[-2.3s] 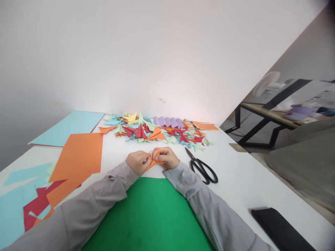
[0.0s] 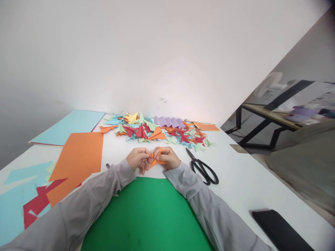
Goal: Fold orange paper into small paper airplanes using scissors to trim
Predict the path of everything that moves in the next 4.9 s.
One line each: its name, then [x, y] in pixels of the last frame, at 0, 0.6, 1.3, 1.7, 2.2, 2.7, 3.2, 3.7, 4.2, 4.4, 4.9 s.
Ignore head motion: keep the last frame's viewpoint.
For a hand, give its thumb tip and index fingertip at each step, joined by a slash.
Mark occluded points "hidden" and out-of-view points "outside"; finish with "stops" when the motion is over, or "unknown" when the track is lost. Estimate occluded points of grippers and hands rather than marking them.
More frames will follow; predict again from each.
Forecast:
small orange paper airplane: [155, 159] [155, 158] [155, 155] [154, 152] [152, 149] stops
left hand: [151, 156]/[151, 157] [151, 154]/[150, 158] [147, 149]/[149, 153] [150, 151]/[149, 152] [150, 149]/[149, 147] [151, 151]/[149, 150] [151, 150]/[151, 149] [144, 150]/[150, 146] [141, 146]/[144, 143] [139, 144]/[142, 143] [152, 152]/[151, 148]
right hand: [155, 159]/[155, 158] [155, 158]/[154, 157] [155, 154]/[155, 152] [154, 151]/[154, 148] [152, 149]/[153, 148] [151, 151]/[152, 150] [154, 150]/[155, 147] [157, 149]/[158, 146] [156, 150]/[157, 146] stops

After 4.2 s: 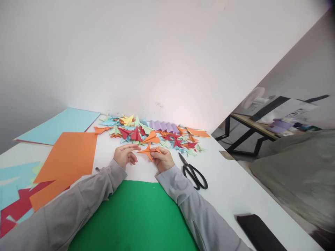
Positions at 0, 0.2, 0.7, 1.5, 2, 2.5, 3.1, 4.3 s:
small orange paper airplane: [149, 151] [149, 152] [147, 152] [147, 152] [147, 152] [172, 149] [174, 141] hidden
left hand: [135, 149]/[139, 146] [134, 147]/[137, 145] [146, 156]/[145, 151] [144, 153]/[143, 153] [136, 146]/[138, 143] [135, 146]/[136, 145] stops
right hand: [151, 153]/[151, 150] [150, 154]/[151, 149] [149, 154]/[149, 150] [147, 152]/[148, 151] [149, 153]/[151, 152] [172, 149]/[174, 150] [171, 138]/[172, 140] unknown

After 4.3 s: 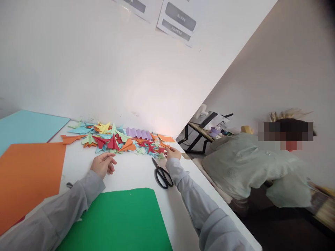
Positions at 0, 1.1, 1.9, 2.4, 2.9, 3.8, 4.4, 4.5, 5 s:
large orange paper sheet: [27, 177] [27, 177] [21, 178] [42, 176] [71, 172] [127, 204] [123, 204] stops
left hand: [115, 156]/[115, 155] [114, 161]/[119, 160] [7, 166]/outside unknown

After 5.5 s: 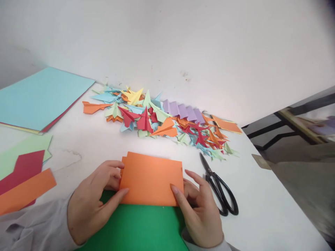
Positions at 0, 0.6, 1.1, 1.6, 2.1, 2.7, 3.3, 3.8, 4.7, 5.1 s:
large orange paper sheet: [152, 181] [149, 179] [150, 179] [148, 187] stops
left hand: [123, 185]/[123, 182] [140, 200]/[152, 188] [138, 198]/[150, 187] [138, 205]/[150, 196] [138, 207]/[151, 196] [140, 207]/[151, 197] [140, 208]/[151, 197] [141, 206]/[151, 196] [141, 201]/[148, 192] [141, 200]/[148, 193]
right hand: [177, 188]/[184, 171] [173, 185]/[169, 178] [175, 190]/[172, 184] [174, 191]/[170, 192] [175, 188]/[170, 187] [177, 189]/[171, 176] [173, 188]/[169, 175] stops

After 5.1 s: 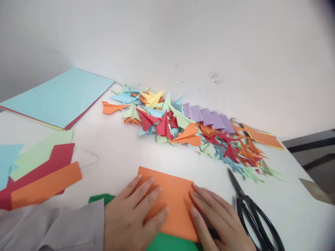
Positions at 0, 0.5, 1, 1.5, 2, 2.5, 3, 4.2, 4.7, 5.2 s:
left hand: [158, 216]/[166, 209] [158, 215]/[167, 208] [157, 217]/[162, 202] [157, 220]/[161, 202] [159, 221]/[160, 201] [157, 219]/[159, 203] [154, 219]/[160, 201] [157, 222]/[158, 202] [158, 221]/[159, 201] [157, 224]/[159, 201]

